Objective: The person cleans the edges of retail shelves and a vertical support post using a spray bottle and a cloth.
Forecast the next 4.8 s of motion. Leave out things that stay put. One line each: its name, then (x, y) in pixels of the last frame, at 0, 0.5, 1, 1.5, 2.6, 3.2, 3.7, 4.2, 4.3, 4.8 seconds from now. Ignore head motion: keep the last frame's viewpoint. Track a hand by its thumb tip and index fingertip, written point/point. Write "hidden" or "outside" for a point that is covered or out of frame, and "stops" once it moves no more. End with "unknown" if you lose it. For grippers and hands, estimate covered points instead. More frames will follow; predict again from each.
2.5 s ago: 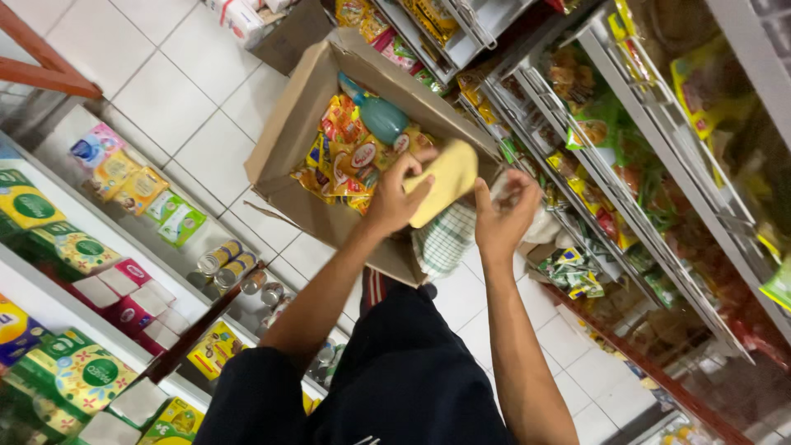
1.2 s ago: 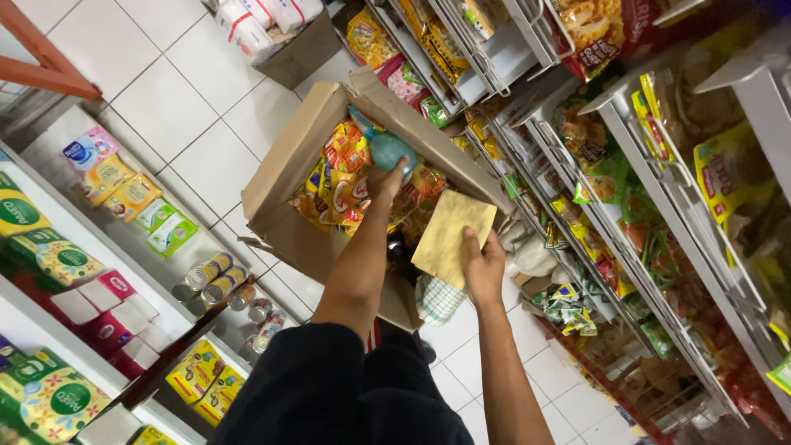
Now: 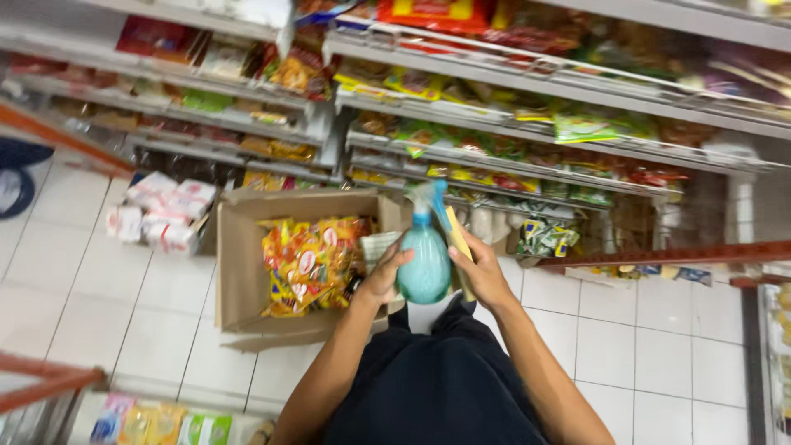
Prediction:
yellow cleaning cloth: (460, 247) (584, 222) outside outside outside outside outside outside outside outside
teal spray bottle: (424, 256) (522, 244) outside outside outside outside outside outside outside outside
left hand: (411, 252)/(425, 231) (502, 239)/(513, 209) outside outside outside outside outside outside outside outside
right hand: (448, 250)/(447, 224) (628, 222)/(595, 200) outside outside outside unknown

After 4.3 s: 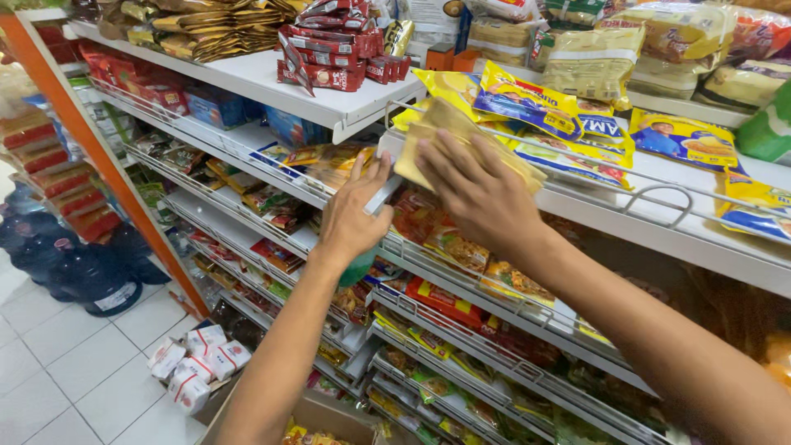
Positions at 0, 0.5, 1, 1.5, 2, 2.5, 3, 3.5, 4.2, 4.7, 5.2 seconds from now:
yellow cleaning cloth: (467, 148) (406, 124) (535, 154) (489, 139) (504, 164) (446, 145) (772, 203) (653, 189) outside outside outside
teal spray bottle: (362, 244) (351, 248) (429, 272) (380, 250) (362, 247) (367, 247) (468, 289) (508, 306) (632, 355) (744, 395) outside
left hand: (383, 207)/(387, 152) (371, 205)/(379, 159) (468, 246)/(487, 189) (403, 209)/(405, 150) (384, 205)/(382, 139) (394, 210)/(387, 138) (504, 258)/(546, 184) (545, 273)/(589, 205) (684, 329)/(758, 258) outside outside
right hand: (450, 198)/(425, 152) (381, 155)/(365, 118) (510, 196)/(499, 154) (454, 173)/(448, 126) (481, 191)/(476, 151) (420, 170)/(407, 128) (732, 243)/(762, 189) (594, 224)/(607, 175) (769, 271)/outside outside outside

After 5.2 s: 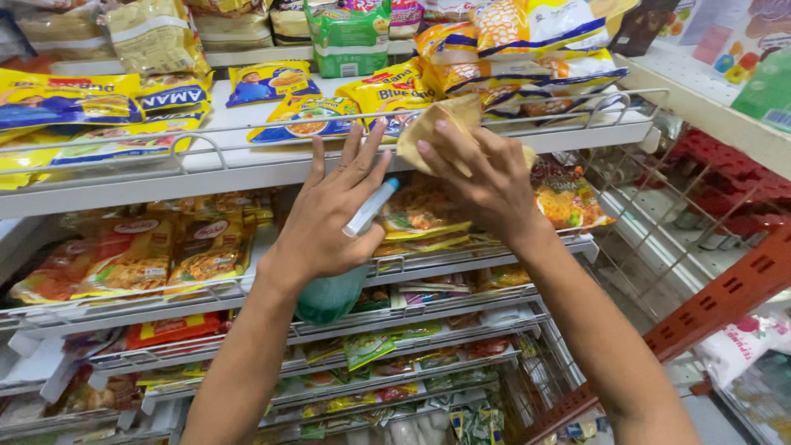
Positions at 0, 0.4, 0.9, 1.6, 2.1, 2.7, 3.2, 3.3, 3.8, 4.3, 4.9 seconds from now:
yellow cleaning cloth: (460, 138) (595, 135) (670, 114) (676, 110) (664, 121) (431, 150) (257, 147) (223, 153) (31, 187) outside (99, 197)
teal spray bottle: (339, 269) (406, 259) (467, 252) (514, 254) (510, 256) (384, 285) (194, 323) (157, 339) (12, 363) outside (92, 360)
left hand: (372, 228)/(390, 157) (452, 218)/(468, 149) (502, 215)/(523, 146) (557, 214)/(568, 140) (538, 214)/(558, 147) (400, 250)/(402, 181) (216, 275)/(192, 203) (180, 282)/(153, 213) outside outside (108, 313)/(53, 243)
right hand: (443, 179)/(427, 147) (551, 153)/(581, 117) (630, 120)/(663, 96) (632, 129)/(664, 98) (632, 128)/(663, 101) (414, 182)/(405, 158) (234, 176)/(204, 148) (203, 181)/(170, 158) (41, 244)/outside outside (129, 255)/(80, 228)

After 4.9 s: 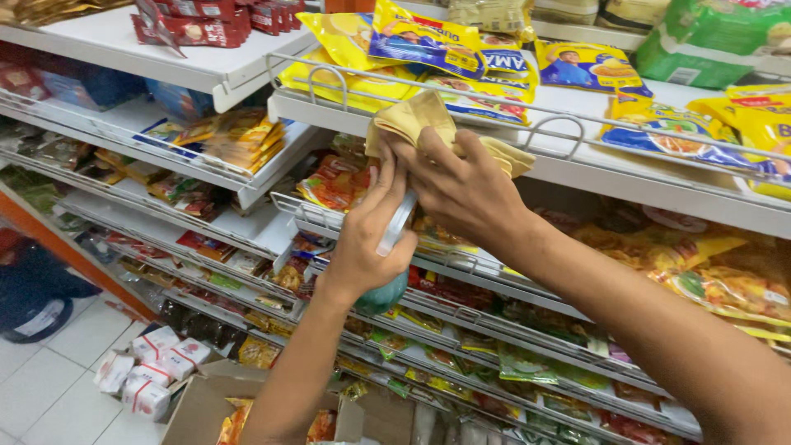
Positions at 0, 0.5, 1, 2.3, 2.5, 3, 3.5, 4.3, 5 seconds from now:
yellow cleaning cloth: (439, 133) (585, 169) (775, 214) outside outside outside outside outside outside
teal spray bottle: (386, 266) (501, 302) (647, 358) outside outside outside (753, 434) outside outside
left hand: (406, 233)/(402, 160) (526, 268)/(545, 194) (697, 326)/(752, 240) outside outside outside (768, 422)/outside (788, 427)/outside outside
right hand: (432, 190)/(414, 154) (561, 224)/(542, 182) (742, 281)/(735, 233) outside outside outside outside outside outside

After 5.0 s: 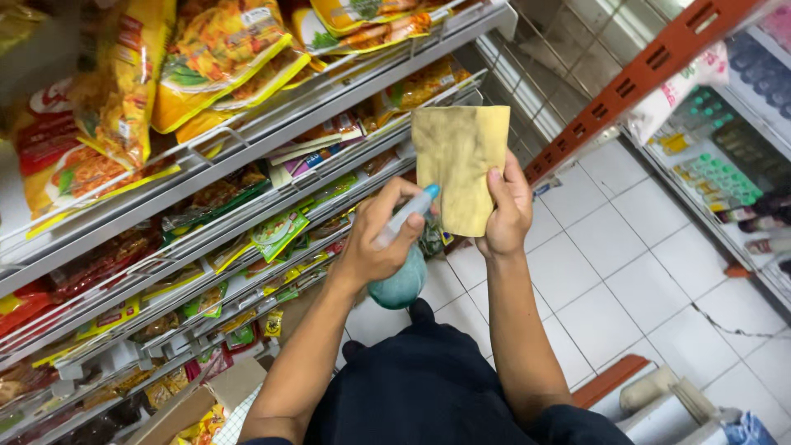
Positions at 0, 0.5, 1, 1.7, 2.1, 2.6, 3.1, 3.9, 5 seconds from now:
yellow cleaning cloth: (460, 167) (476, 175) (462, 156) (455, 46) (447, 42) (337, 105) (290, 129) (126, 203) outside
teal spray bottle: (398, 263) (407, 276) (399, 279) (348, 197) (339, 198) (256, 241) (189, 282) (79, 345) outside
left hand: (425, 216)/(422, 203) (450, 234)/(435, 220) (433, 237)/(430, 222) (361, 177)/(353, 141) (349, 173)/(340, 134) (271, 228)/(256, 191) (199, 262)/(178, 230) (73, 325)/(43, 298) outside
right hand: (491, 171)/(486, 139) (513, 176)/(503, 148) (496, 156)/(487, 128) (437, 56)/(463, 28) (423, 72)/(440, 28) (301, 147)/(318, 99) (269, 162)/(289, 101) (122, 259)/(85, 221) outside

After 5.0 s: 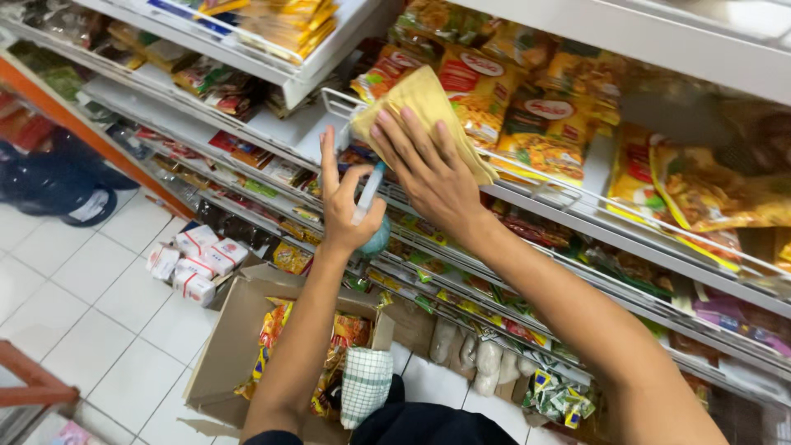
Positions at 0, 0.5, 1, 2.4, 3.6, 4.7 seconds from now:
yellow cleaning cloth: (423, 124) (401, 128) (395, 122) (539, 190) (653, 258) outside
teal spray bottle: (370, 219) (344, 229) (348, 234) (416, 243) (591, 330) outside
left hand: (377, 195)/(371, 170) (350, 204)/(350, 177) (356, 205)/(356, 186) (432, 226)/(440, 198) (595, 304)/(602, 274) outside
right hand: (404, 166)/(377, 125) (402, 190)/(360, 141) (375, 170)/(337, 129) (518, 215)/(498, 185) (694, 298)/(713, 267) outside

